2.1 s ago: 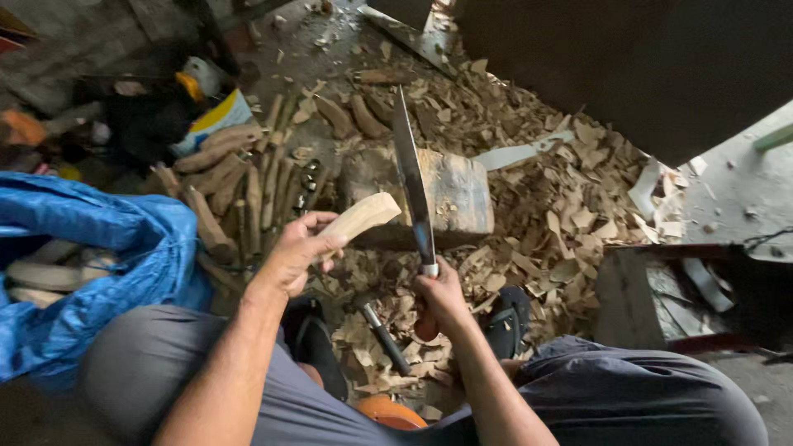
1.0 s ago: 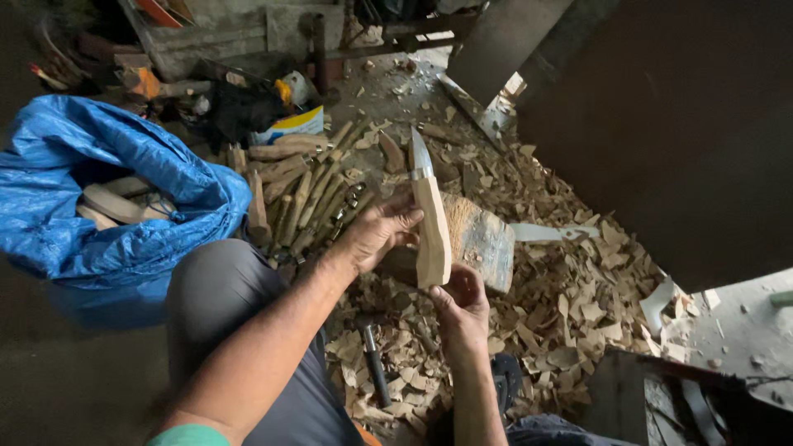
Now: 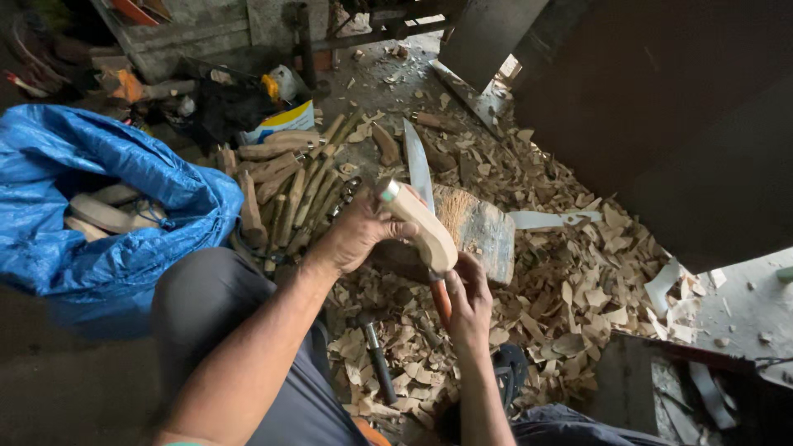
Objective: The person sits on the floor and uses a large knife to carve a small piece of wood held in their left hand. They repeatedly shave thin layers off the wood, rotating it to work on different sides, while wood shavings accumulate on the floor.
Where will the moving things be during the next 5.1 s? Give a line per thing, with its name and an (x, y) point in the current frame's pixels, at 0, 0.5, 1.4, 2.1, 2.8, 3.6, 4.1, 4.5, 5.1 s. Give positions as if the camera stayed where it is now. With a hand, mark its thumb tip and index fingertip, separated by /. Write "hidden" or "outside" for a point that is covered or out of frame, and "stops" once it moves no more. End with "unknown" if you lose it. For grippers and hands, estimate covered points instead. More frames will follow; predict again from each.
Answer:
curved pale wooden handle with metal ferrule: (423, 223) (421, 237) (423, 253) (425, 260) (432, 250) (437, 247) (431, 259) (427, 253) (432, 251)
large knife with orange-brown handle: (424, 201) (475, 220) (471, 201) (447, 227) (465, 216) (521, 174) (453, 213) (452, 215) (466, 181)
left hand: (415, 231)/(419, 200) (431, 250)/(426, 228) (415, 273)/(431, 245) (411, 285)/(429, 251) (419, 278)/(436, 243) (419, 275)/(438, 245) (427, 274)/(439, 245) (430, 270)/(438, 247) (419, 283)/(429, 256)
right hand: (444, 278)/(460, 255) (442, 293)/(450, 285) (444, 305)/(445, 306) (442, 305)/(441, 301) (455, 297)/(450, 304) (463, 292)/(467, 297) (443, 316)/(445, 314) (448, 307)/(449, 301) (454, 303)/(452, 303)

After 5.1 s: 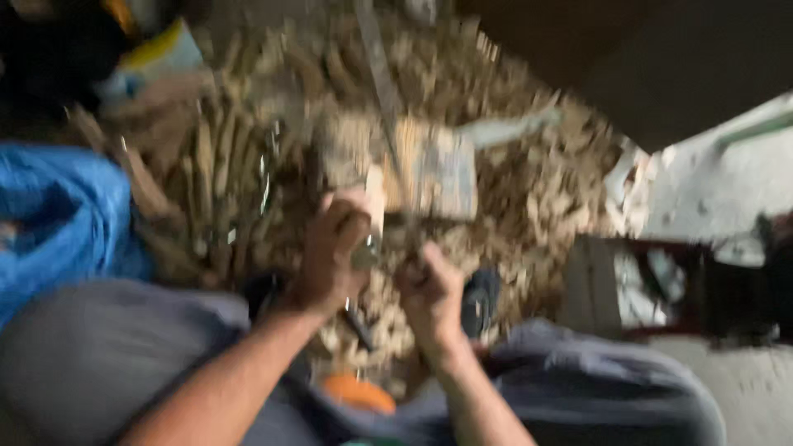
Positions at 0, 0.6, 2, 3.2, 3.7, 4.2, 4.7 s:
curved pale wooden handle with metal ferrule: (373, 217) (336, 160) (352, 181) (389, 189) (366, 176) (375, 188) (345, 209)
large knife with orange-brown handle: (395, 155) (419, 165) (386, 175) stops
left hand: (365, 255)/(371, 226) (349, 173)/(329, 138) (328, 152)/(356, 147) (374, 186)/(387, 155) (348, 169)/(319, 102) (342, 191)/(316, 160) (345, 248)/(334, 212)
right hand: (409, 267)/(406, 269) (410, 232)/(409, 213) (364, 249)/(368, 216) (373, 249)/(388, 207) (393, 250)/(398, 207) (433, 228)/(428, 201) (392, 240)/(423, 209)

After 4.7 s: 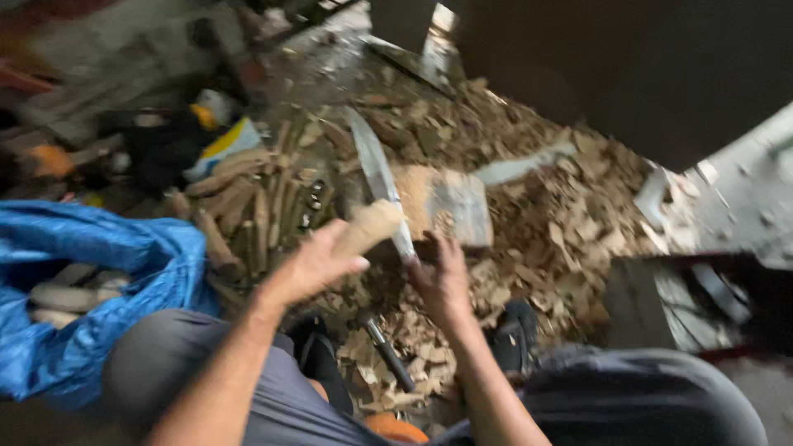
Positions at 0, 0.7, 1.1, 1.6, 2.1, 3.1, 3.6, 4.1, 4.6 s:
curved pale wooden handle with metal ferrule: (364, 230) (372, 212) (379, 211) (386, 211) (382, 207) (392, 219) (395, 220) (391, 222) (389, 228)
large knife with orange-brown handle: (388, 198) (407, 175) (388, 169) (383, 165) (400, 144) (409, 123) (405, 198) (384, 166) (386, 177)
left hand: (365, 262)/(357, 234) (359, 220)/(359, 214) (359, 227)/(361, 224) (364, 225)/(366, 216) (367, 227)/(369, 223) (390, 239)/(376, 201) (398, 239)/(380, 204) (401, 241)/(379, 199) (397, 231)/(378, 192)
right hand: (410, 256)/(434, 226) (423, 278)/(431, 279) (422, 273)/(426, 273) (431, 267)/(429, 266) (436, 263)/(440, 262) (426, 248)/(432, 255) (425, 265)/(425, 267) (417, 262)/(417, 252) (417, 269)/(416, 253)

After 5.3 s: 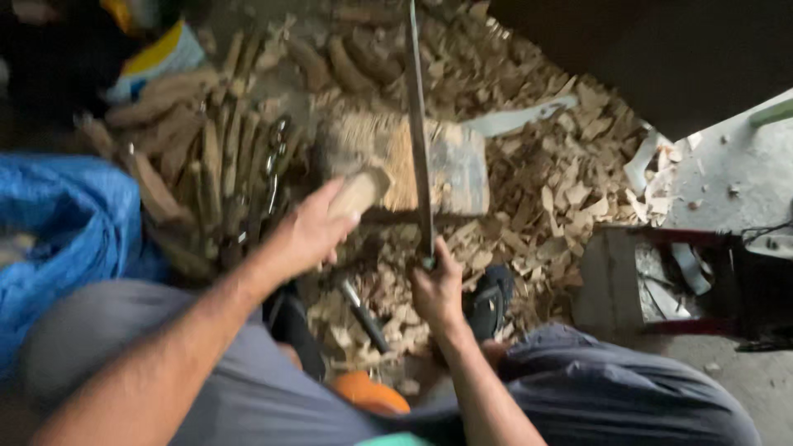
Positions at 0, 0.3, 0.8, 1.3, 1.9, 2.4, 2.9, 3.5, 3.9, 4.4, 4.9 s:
curved pale wooden handle with metal ferrule: (347, 203) (343, 193) (348, 186) (364, 195) (367, 191) (371, 186) (380, 186) (372, 191) (375, 176) (375, 204) (384, 195)
large knife with orange-brown handle: (421, 161) (405, 163) (402, 159) (408, 179) (413, 188) (522, 149) (472, 200) (482, 171) (420, 158) (418, 188) (425, 187)
left hand: (353, 215)/(349, 183) (346, 199)/(334, 168) (346, 201)/(331, 196) (357, 215)/(343, 201) (340, 197)/(341, 198) (349, 199)/(349, 202) (355, 192)/(353, 189) (344, 201)/(347, 201) (362, 211)/(365, 214) (354, 193)/(355, 195) (371, 207)/(371, 211)
right hand: (413, 262)/(413, 244) (403, 263)/(411, 262) (404, 263)/(411, 256) (405, 268)/(407, 263) (419, 283)/(421, 255) (438, 258)/(454, 265) (462, 255)/(461, 266) (449, 264)/(456, 259) (422, 276)/(423, 272) (408, 286)/(408, 269) (421, 266)/(421, 249)

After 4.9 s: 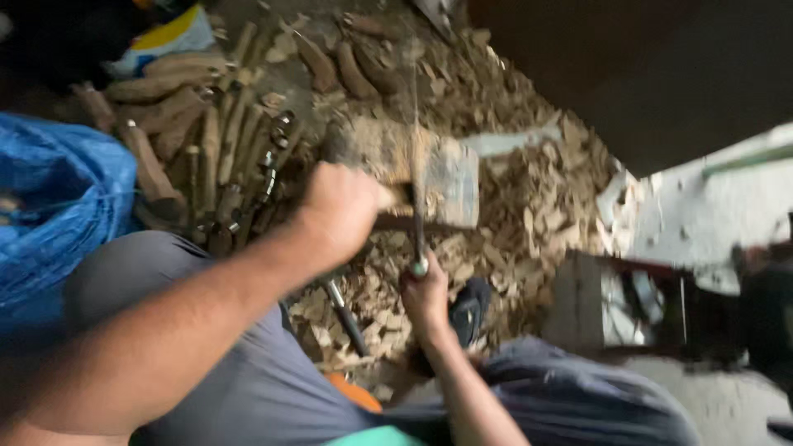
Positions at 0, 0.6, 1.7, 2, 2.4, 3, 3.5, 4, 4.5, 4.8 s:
curved pale wooden handle with metal ferrule: (380, 197) (362, 204) (352, 210) (354, 199) (357, 216) (349, 193) (343, 192) (359, 193) (350, 196) (351, 187)
large knife with orange-brown handle: (418, 192) (477, 214) (394, 193) (483, 144) (414, 174) (480, 146) (418, 192) (455, 148) (404, 165) (404, 185)
left hand: (367, 208)/(367, 212) (333, 208)/(334, 211) (356, 225)/(330, 215) (357, 224)/(329, 216) (355, 216)/(332, 199) (352, 213)/(328, 201) (324, 199)/(327, 181) (323, 200)/(326, 190) (324, 182)/(325, 177) (328, 188)/(329, 176)
right hand: (410, 267)/(411, 251) (428, 271)/(422, 277) (398, 274)/(404, 274) (419, 258)/(428, 258) (415, 271)/(420, 263) (428, 252)/(440, 259) (399, 278)/(408, 271) (421, 264)/(434, 268) (404, 273)/(412, 264) (402, 258)/(402, 256)

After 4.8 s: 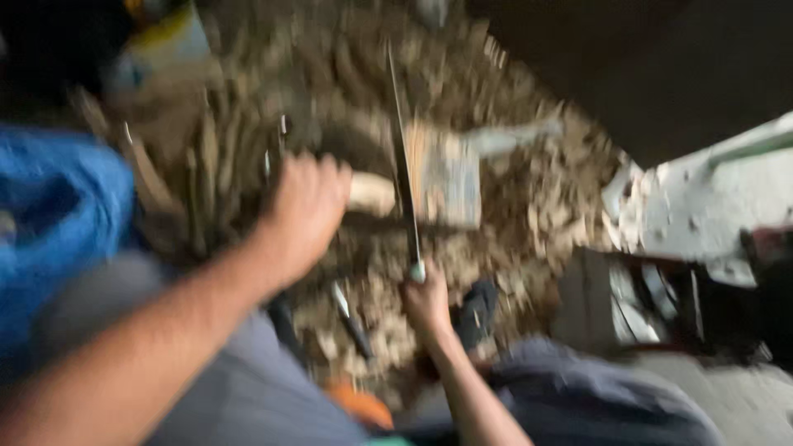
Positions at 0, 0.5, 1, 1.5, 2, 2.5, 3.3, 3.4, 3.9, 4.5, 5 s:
curved pale wooden handle with metal ferrule: (356, 191) (353, 183) (367, 192) (383, 223) (409, 206) (410, 217) (397, 222) (397, 222) (391, 217) (388, 207) (430, 211)
large knife with orange-brown handle: (405, 192) (420, 181) (413, 178) (408, 186) stops
left hand: (332, 193)/(333, 181) (319, 192)/(326, 171) (323, 203)/(351, 175) (373, 190)/(401, 186) (387, 189)/(406, 168) (404, 200)/(421, 169) (404, 205)/(414, 175) (407, 204)/(418, 179) (406, 202)/(406, 157) (381, 164)/(383, 149) (393, 189)/(390, 169)
right hand: (409, 262)/(409, 260) (407, 268)/(412, 261) (402, 258)/(418, 235) (406, 248)/(397, 221) (418, 240)/(401, 203) (419, 251)/(405, 213) (420, 251)/(397, 217) (421, 251)/(397, 216) (421, 254)/(388, 221) (427, 263)/(411, 218) (485, 238)/(466, 214)

